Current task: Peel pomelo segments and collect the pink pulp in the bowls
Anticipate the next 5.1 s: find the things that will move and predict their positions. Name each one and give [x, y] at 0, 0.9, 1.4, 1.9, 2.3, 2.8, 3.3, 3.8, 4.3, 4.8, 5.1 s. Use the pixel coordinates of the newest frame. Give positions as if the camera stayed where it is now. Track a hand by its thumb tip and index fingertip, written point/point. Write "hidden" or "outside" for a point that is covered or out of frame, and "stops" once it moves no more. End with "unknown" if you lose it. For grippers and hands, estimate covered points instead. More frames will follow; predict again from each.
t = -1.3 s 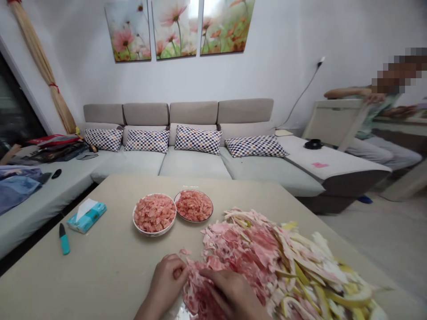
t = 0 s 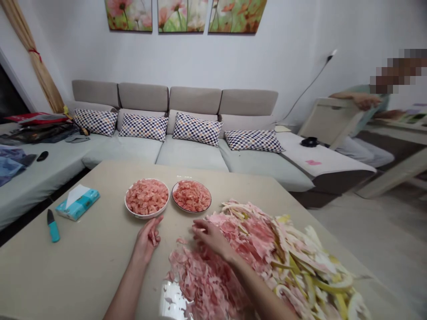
dark-rimmed bowl of pomelo pulp: [191, 196] [192, 205] [193, 211] stops
pink pomelo segment: [154, 234] [158, 232] [171, 231] [168, 228] [169, 231] [170, 232] [173, 237] [177, 246] [182, 241] [175, 241] [173, 240]
left hand: [156, 220]/[157, 221] [165, 233]/[161, 225] [174, 236]/[171, 225] [169, 232]/[169, 218] [172, 236]/[169, 219] [172, 238]/[169, 220] [175, 241]/[165, 224] [175, 250]/[178, 240] [175, 242]/[177, 239] [174, 239]/[173, 231] [177, 241]/[174, 229]

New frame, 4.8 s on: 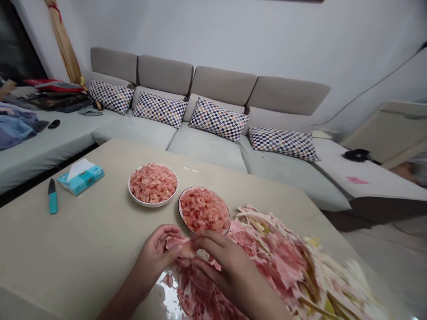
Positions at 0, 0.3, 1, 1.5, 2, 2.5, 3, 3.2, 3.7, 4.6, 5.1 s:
pink pomelo segment: [181, 247] [180, 245] [180, 242] [184, 240] [185, 243] [185, 241] [178, 242] [178, 242] [200, 208] stops
left hand: [181, 244]/[179, 232] [184, 247]/[181, 230] [184, 245]/[185, 232] [185, 241]/[188, 233] [187, 243]/[193, 236] [180, 237]/[192, 239] [186, 247]/[185, 241] [185, 247]/[185, 241] [207, 212]/[209, 207] [205, 210]/[205, 204] [205, 211]/[205, 203]
right hand: [196, 255]/[190, 252] [201, 248]/[195, 255] [200, 238]/[198, 246] [218, 212]/[211, 204] [217, 213]/[213, 210] [189, 245]/[187, 234] [188, 242]/[184, 238] [188, 241]/[183, 237] [212, 209]/[206, 205] [207, 208]/[203, 204] [209, 207]/[204, 206]

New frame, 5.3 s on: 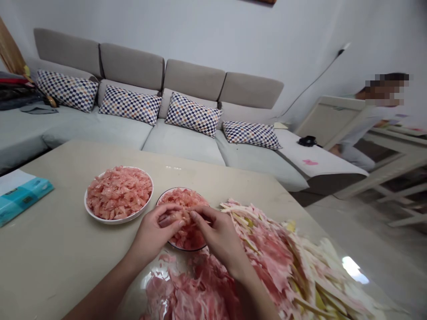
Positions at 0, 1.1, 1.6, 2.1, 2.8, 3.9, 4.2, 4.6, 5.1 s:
pink pomelo segment: [176, 216] [170, 211] [174, 211] [176, 215] [180, 212] [177, 210] [170, 211] [169, 211] [175, 216]
left hand: [183, 219]/[182, 208] [178, 211]/[177, 204] [178, 212]/[180, 208] [183, 216]/[183, 208] [181, 214]/[182, 208] [179, 213]/[179, 206] [177, 211]/[176, 205] [177, 212]/[176, 204] [185, 221]/[181, 210]
right hand: [192, 211]/[185, 213] [194, 209]/[189, 209] [184, 215]/[182, 209] [189, 211]/[183, 213] [190, 211]/[188, 217] [191, 210]/[185, 209] [198, 207]/[190, 199] [202, 209]/[189, 197] [183, 217]/[180, 214]

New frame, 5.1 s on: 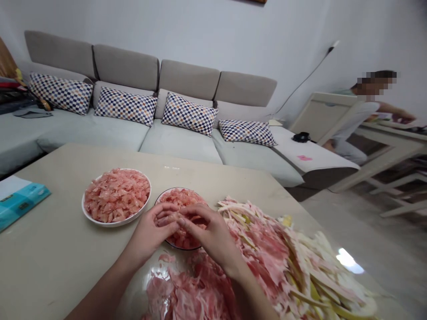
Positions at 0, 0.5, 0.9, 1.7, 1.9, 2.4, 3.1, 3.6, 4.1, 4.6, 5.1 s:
pink pomelo segment: [173, 216] [175, 214] [174, 215] [174, 221] [174, 221] [176, 227] [189, 257] hidden hidden hidden hidden
left hand: [182, 221]/[179, 210] [180, 218]/[178, 209] [179, 216]/[178, 209] [182, 221]/[185, 221] [181, 221]/[185, 221] [181, 225]/[183, 229] [191, 261]/[199, 261] [187, 227]/[185, 233] [181, 218]/[180, 219] [181, 218]/[181, 219] [183, 210]/[185, 212]
right hand: [180, 218]/[177, 214] [191, 206]/[187, 215] [198, 202]/[193, 209] [186, 207]/[185, 216] [183, 211]/[183, 213] [187, 211]/[191, 226] [191, 209]/[186, 203] [186, 214]/[188, 213] [181, 221]/[177, 218] [181, 221]/[178, 216] [184, 214]/[184, 204]

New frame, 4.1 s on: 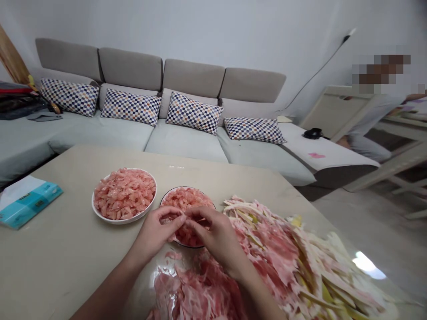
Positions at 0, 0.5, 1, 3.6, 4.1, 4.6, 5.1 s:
left hand: [187, 216]/[186, 217] [186, 216]/[186, 218] [189, 208]/[191, 211] [197, 255]/[204, 241] [206, 236]/[199, 233] [210, 247]/[201, 237] [200, 235]/[194, 227]
right hand: [187, 219]/[183, 216] [187, 219]/[184, 214] [190, 212]/[189, 203] [194, 234]/[202, 248] [195, 243]/[194, 238] [201, 243]/[198, 238] [205, 238]/[195, 230]

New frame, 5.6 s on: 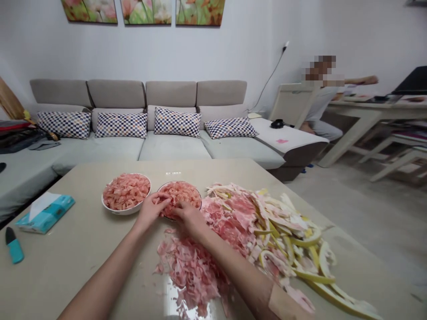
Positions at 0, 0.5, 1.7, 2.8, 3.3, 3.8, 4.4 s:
left hand: [173, 199]/[169, 198] [170, 204]/[169, 202] [167, 210]/[165, 210] [172, 206]/[170, 204] stops
right hand: [173, 218]/[171, 215] [181, 217]/[179, 216] [186, 215]/[183, 218] [172, 210]/[172, 206] [175, 207]/[170, 208] [180, 205]/[175, 207] [180, 205]/[174, 205]

